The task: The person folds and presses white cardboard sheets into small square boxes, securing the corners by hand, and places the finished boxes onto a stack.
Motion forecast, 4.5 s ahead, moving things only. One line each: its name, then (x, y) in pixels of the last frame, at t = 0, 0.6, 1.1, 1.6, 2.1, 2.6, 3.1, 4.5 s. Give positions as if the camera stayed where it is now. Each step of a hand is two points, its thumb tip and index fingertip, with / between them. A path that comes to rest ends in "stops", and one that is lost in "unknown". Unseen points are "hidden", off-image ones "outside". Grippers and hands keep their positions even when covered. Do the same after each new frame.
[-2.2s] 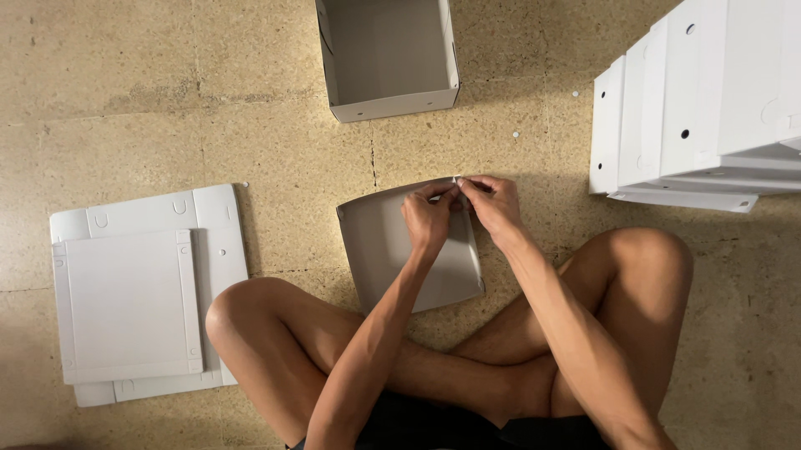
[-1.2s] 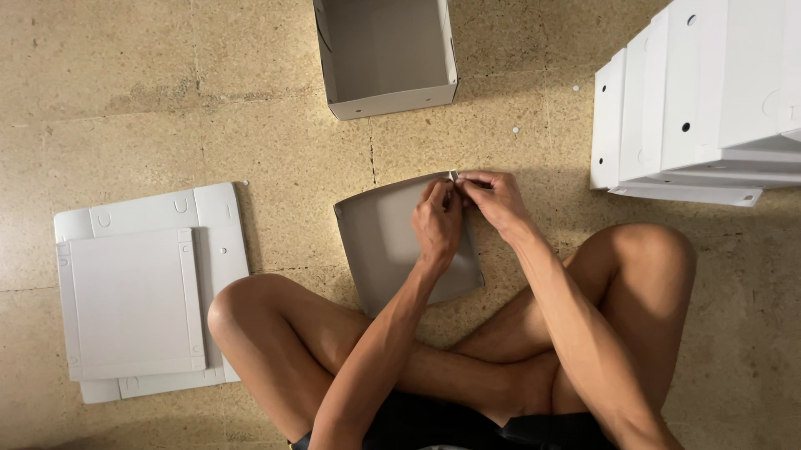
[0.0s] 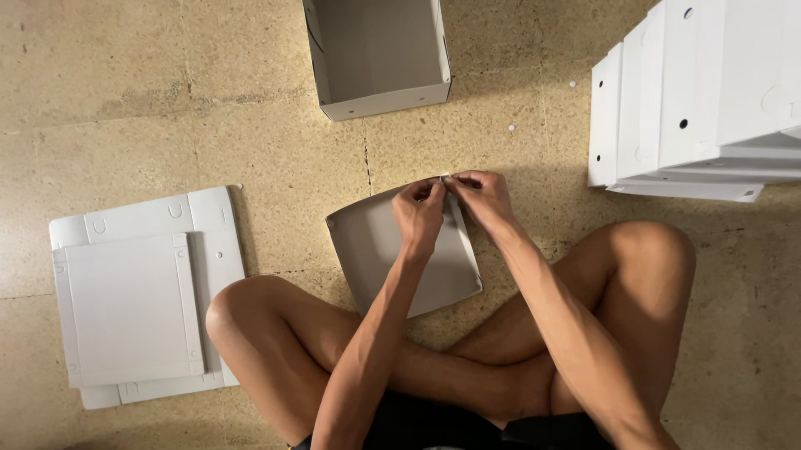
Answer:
shallow white cardboard box lid: (396, 250) (403, 257) (405, 258) (414, 258) (416, 259) (415, 259) (415, 258) (406, 254)

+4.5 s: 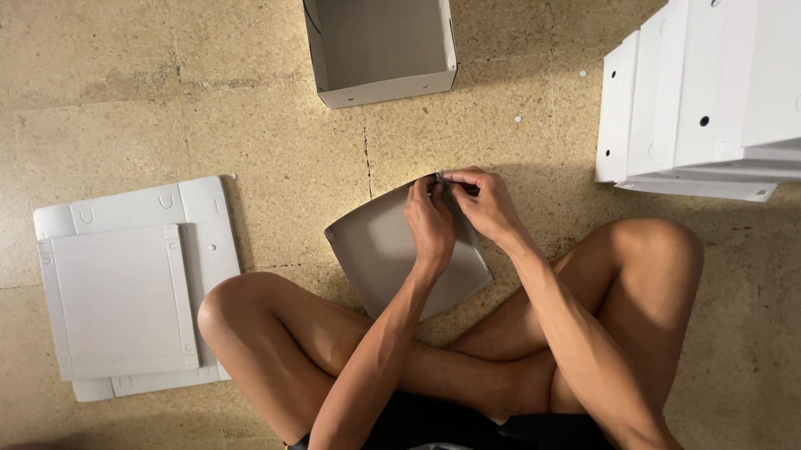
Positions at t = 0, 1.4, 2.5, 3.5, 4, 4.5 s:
left hand: (437, 187)/(437, 185) (436, 182)/(437, 181) (425, 193)/(430, 191) (338, 206)/(351, 185) (342, 208)/(355, 194) (341, 207)/(353, 192)
right hand: (453, 186)/(441, 175) (438, 188)/(439, 184) (425, 183)/(432, 186) (450, 171)/(447, 158) (449, 177)/(440, 171) (451, 181)/(442, 169)

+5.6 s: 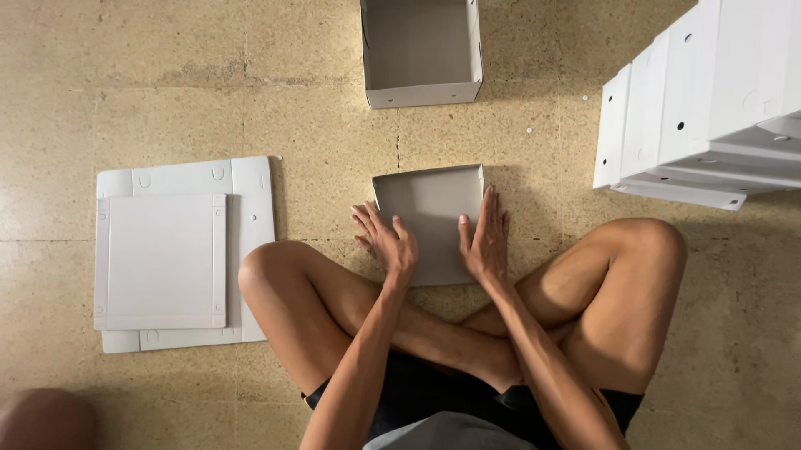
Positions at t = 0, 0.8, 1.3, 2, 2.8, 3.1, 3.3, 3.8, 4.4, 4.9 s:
shallow white cardboard box lid: (433, 225) (427, 189) (465, 165) (423, 25) (459, 177) (461, 175) (461, 178) (461, 179) (460, 171) (460, 178)
deep white cardboard box base: (421, 44) (421, 44) (421, 44) (421, 44) (469, 85) (469, 81) hidden hidden hidden hidden
left hand: (398, 219)/(365, 201) (359, 207)/(358, 168) (371, 181)/(392, 143) (378, 27)/(367, 33) (418, 171)/(398, 168) (409, 107)/(422, 122) (406, 105)/(421, 120) (427, 107)/(427, 108) (435, 142)/(417, 109) (427, 180)/(384, 151)
right hand: (462, 220)/(488, 189) (554, 189)/(502, 203) (518, 156)/(511, 144) (466, 16)/(473, 35) (510, 160)/(513, 175) (513, 114)/(513, 117) (513, 104)/(503, 127) (495, 100)/(501, 128) (484, 132)/(502, 100) (512, 168)/(532, 139)

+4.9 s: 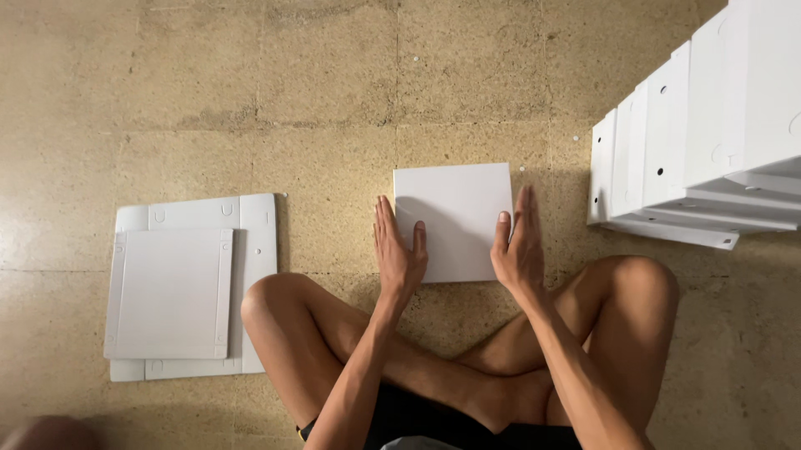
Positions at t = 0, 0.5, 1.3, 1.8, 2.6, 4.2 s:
shallow white cardboard box lid: (454, 222) (454, 221) (455, 226) (453, 212) outside hidden
deep white cardboard box base: hidden hidden hidden (480, 306) outside hidden
left hand: (422, 224)/(383, 196) (410, 226)/(392, 195) (434, 218)/(418, 180) (393, 220)/(397, 209) outside (533, 132)/(522, 137)
right hand: (503, 214)/(523, 186) (505, 211)/(517, 195) (477, 213)/(493, 176) (514, 222)/(512, 199) outside outside

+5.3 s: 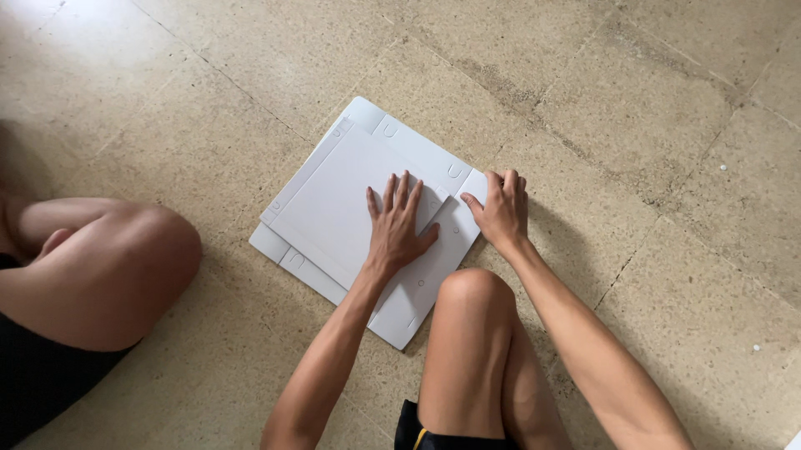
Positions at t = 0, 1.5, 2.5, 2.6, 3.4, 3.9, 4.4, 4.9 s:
large cardboard sheet with holes: (438, 256) (434, 261) (513, 223) (548, 220) (714, 331) (692, 357) (722, 364) (761, 378)
left hand: (437, 229)/(421, 181) (416, 231)/(412, 186) (413, 225)/(409, 192) (415, 224)/(407, 190) (588, 281)/(543, 235) (582, 297)/(565, 259) (584, 302)/(601, 245) (657, 323)/(655, 278)
right hand: (463, 196)/(487, 180) (447, 207)/(451, 220) (579, 188)/(575, 201) (633, 187)/(632, 202) (602, 397)/(598, 380) (676, 367)/(726, 374) (699, 373)/(733, 380) (708, 359)/(721, 341)

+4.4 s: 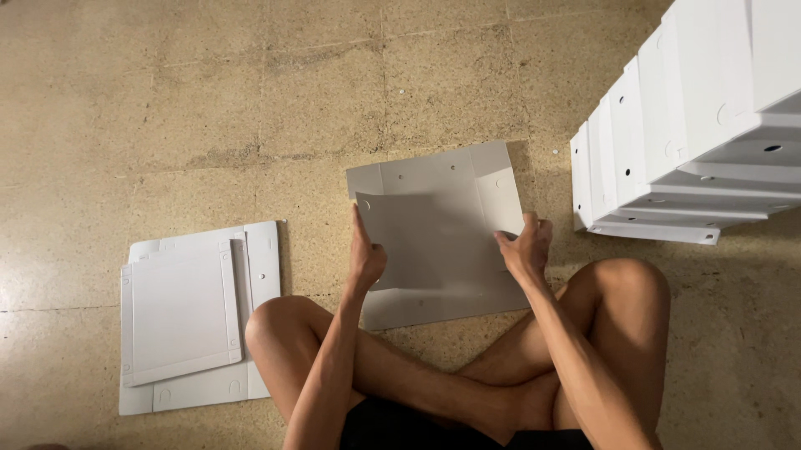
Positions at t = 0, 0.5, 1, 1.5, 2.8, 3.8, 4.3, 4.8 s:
large cardboard sheet with holes: (436, 235) (441, 232) (440, 221) (436, 215) (432, 239) stops
left hand: (376, 248)/(353, 201) (428, 226)/(409, 194) (430, 219)/(416, 192) (436, 208)/(410, 182) (373, 180)/(327, 186) (405, 177)/(397, 150) (418, 187)/(404, 160) (426, 188)/(402, 160)
right hand: (496, 235)/(523, 221) (460, 229)/(477, 205) (449, 208)/(455, 179) (440, 203)/(450, 168) (469, 165)/(527, 134) (445, 158)/(452, 139) (431, 175)/(442, 147) (428, 180)/(442, 146)

